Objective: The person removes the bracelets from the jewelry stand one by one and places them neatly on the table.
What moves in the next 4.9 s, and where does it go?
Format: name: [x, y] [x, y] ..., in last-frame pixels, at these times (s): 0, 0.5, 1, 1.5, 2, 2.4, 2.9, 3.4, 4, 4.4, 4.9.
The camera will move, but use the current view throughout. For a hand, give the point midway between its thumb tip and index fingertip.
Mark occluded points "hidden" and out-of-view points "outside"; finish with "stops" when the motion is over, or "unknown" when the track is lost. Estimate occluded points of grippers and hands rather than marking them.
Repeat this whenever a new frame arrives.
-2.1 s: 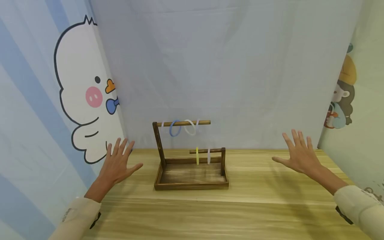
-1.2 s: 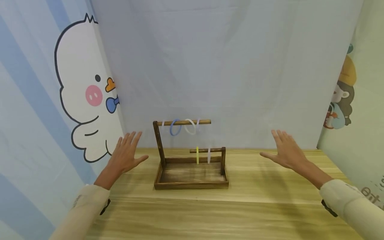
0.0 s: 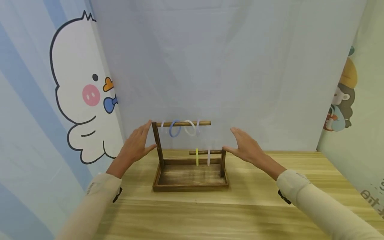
light purple bracelet: [197, 129] [197, 129] [197, 129] [197, 129] [197, 129] [200, 128] [201, 128] [203, 128] [209, 128] [213, 128] [216, 131]
right hand: [223, 137] [209, 135] [202, 133] [196, 132] [195, 131] [196, 132] [198, 130] [202, 129] [211, 127] [215, 128] [219, 130]

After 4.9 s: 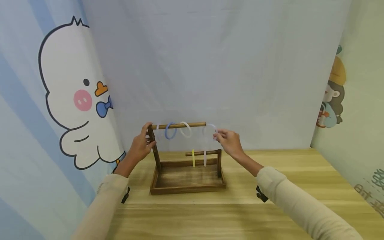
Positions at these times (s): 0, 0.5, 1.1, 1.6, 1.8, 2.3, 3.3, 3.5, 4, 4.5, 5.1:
light purple bracelet: [209, 132] [203, 136] [193, 141] [183, 148] [179, 151] [174, 164] [162, 190] [161, 194] [160, 199] [159, 202] [159, 204]
right hand: [213, 131] [207, 134] [197, 138] [188, 144] [184, 147] [179, 159] [168, 183] [167, 186] [165, 191] [166, 193] [167, 194]

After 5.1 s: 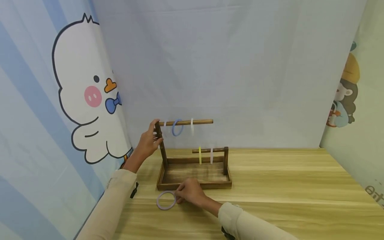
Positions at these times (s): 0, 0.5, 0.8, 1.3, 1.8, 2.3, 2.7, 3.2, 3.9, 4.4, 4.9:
right hand: [174, 190] [173, 186] [175, 177] [178, 164] [181, 152] [188, 141] [190, 137] [191, 134] [187, 130] [187, 129] [193, 127]

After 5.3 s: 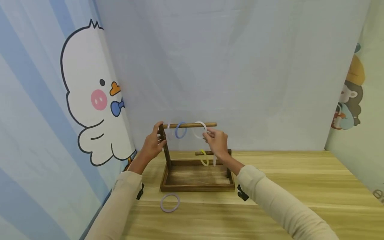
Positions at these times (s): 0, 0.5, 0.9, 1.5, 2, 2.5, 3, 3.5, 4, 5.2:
white bracelet: [200, 130] [201, 129] [204, 130] [207, 129] [211, 130] [216, 130] [220, 134] [216, 137] [211, 141] [192, 162]
right hand: [201, 129] [202, 129] [206, 129] [208, 129] [211, 129] [216, 129] [220, 132] [218, 135] [213, 139] [195, 157]

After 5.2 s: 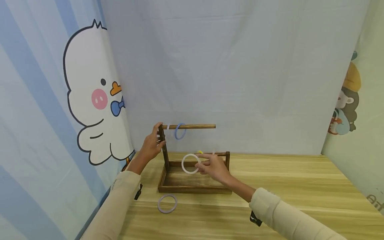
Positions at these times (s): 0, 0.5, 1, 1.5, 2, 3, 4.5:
white bracelet: [191, 163] [189, 172] [187, 181] [187, 190] [186, 198] [186, 201] [185, 201]
right hand: [194, 158] [191, 166] [189, 174] [189, 182] [188, 188] [190, 192] [187, 164]

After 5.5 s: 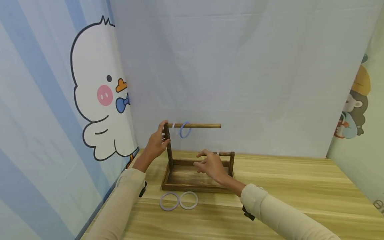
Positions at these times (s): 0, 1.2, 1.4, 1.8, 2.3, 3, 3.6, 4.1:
right hand: [193, 158] [185, 151] [183, 149] [180, 144] [179, 136] [176, 131] [179, 130] [183, 131]

